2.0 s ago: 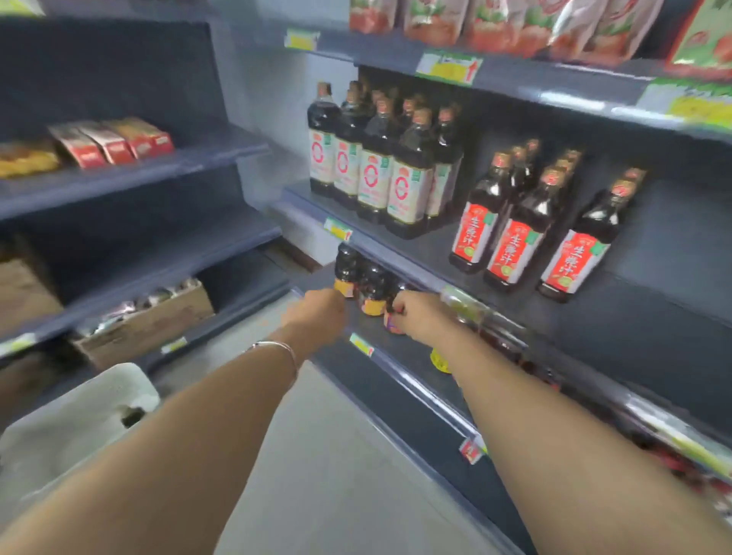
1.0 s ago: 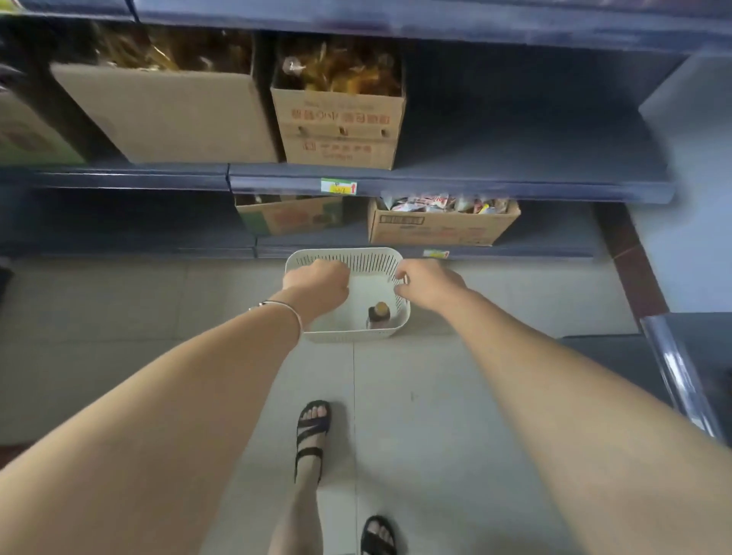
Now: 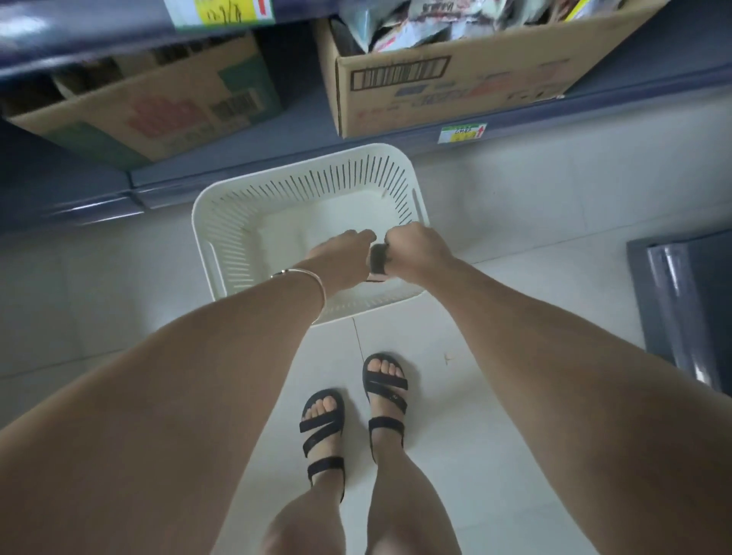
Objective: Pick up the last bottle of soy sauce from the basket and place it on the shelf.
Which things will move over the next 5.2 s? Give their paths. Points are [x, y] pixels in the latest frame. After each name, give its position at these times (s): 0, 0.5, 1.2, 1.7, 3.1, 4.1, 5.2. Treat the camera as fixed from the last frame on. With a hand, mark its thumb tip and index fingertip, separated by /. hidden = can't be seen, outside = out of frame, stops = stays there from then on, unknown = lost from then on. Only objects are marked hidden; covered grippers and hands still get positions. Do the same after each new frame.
red-label soy sauce bottle with gold cap: [379, 261] [565, 80] hidden hidden hidden hidden hidden
left hand: [360, 261]/[370, 238] [615, 138]/outside unknown

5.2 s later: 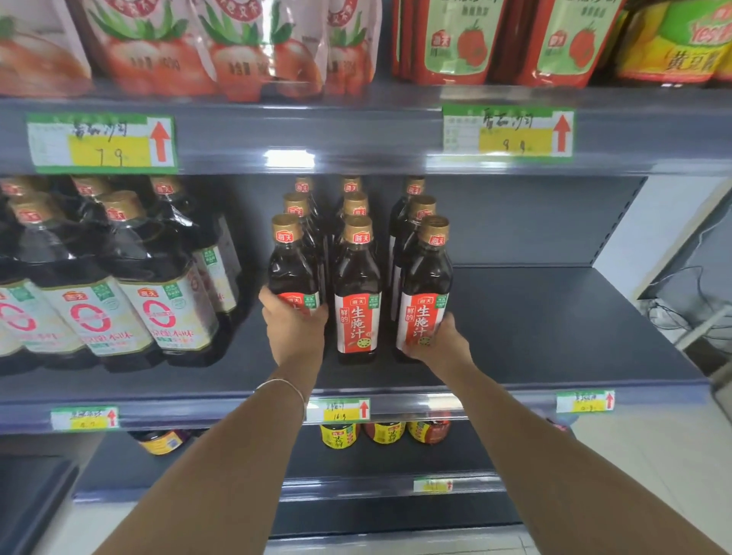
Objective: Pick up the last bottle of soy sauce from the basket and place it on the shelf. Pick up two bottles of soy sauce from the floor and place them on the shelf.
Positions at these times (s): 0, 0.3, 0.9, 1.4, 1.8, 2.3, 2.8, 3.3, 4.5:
left hand: [326, 303]/[279, 286] [326, 303]/[272, 289] [325, 324]/[275, 302] [398, 363]/[386, 350] [480, 429]/[471, 414] outside outside outside outside
right hand: [398, 345]/[426, 322] [392, 335]/[428, 316] [393, 339]/[427, 324] [448, 357]/[452, 341] [531, 418]/[525, 395] outside outside outside outside

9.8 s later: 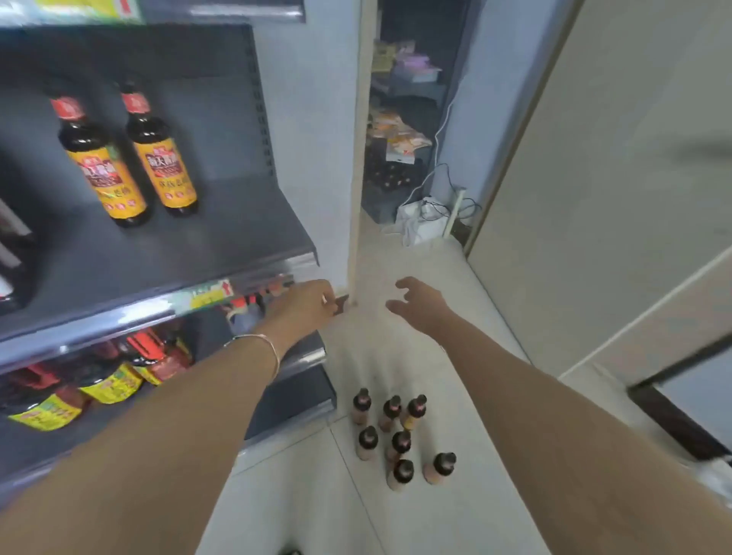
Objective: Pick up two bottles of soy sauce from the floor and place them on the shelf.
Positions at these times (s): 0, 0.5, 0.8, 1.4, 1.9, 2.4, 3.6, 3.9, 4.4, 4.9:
yellow-label soy sauce bottle: [400, 474] [400, 474] [400, 474] [401, 473] [403, 489] [403, 436] [135, 216] [159, 204] [176, 184] [176, 186]
yellow-label soy sauce bottle: [439, 467] [439, 467] [439, 467] [443, 467] [447, 482] [468, 421] [222, 186] [222, 171] [223, 163] [225, 166]
left hand: [331, 302]/[332, 305] [471, 456]/[468, 464] [445, 476]/[441, 473] [414, 492]/[402, 466] [417, 498]/[402, 474] [427, 441]/[402, 415] [152, 201]/[108, 180] [177, 184]/[137, 173] [195, 166]/[153, 152] [193, 184]/[150, 155]
right hand: [386, 302]/[396, 286] [536, 478]/[537, 457] [497, 486]/[499, 470] [432, 478]/[453, 461] [438, 486]/[451, 473] [454, 426]/[469, 408] [198, 194]/[225, 169] [204, 179]/[224, 158] [209, 168]/[223, 149] [214, 202]/[238, 170]

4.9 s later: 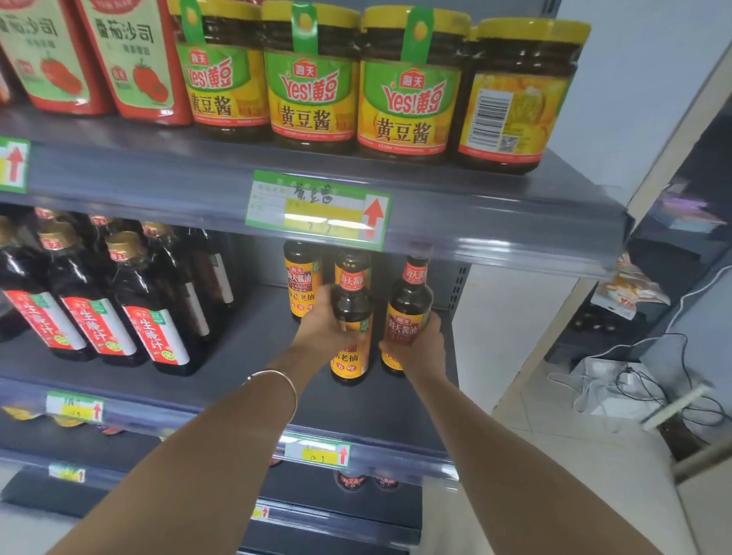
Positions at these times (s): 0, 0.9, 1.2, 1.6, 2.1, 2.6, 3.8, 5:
yellow-label soy sauce bottle: [351, 320] [357, 310] [354, 308] [343, 306] [344, 305] [343, 304] hidden hidden
yellow-label soy sauce bottle: [407, 311] [408, 289] [407, 289] [409, 286] [409, 284] [409, 277] stops
left hand: [365, 335]/[342, 289] [372, 319]/[348, 272] [370, 319]/[345, 278] [359, 315]/[332, 282] [359, 314]/[332, 281] [364, 321]/[313, 261] outside outside
right hand: [378, 345]/[418, 314] [389, 312]/[414, 293] [389, 312]/[415, 292] [390, 310]/[417, 288] [389, 311]/[426, 291] [385, 341]/[412, 322] outside outside

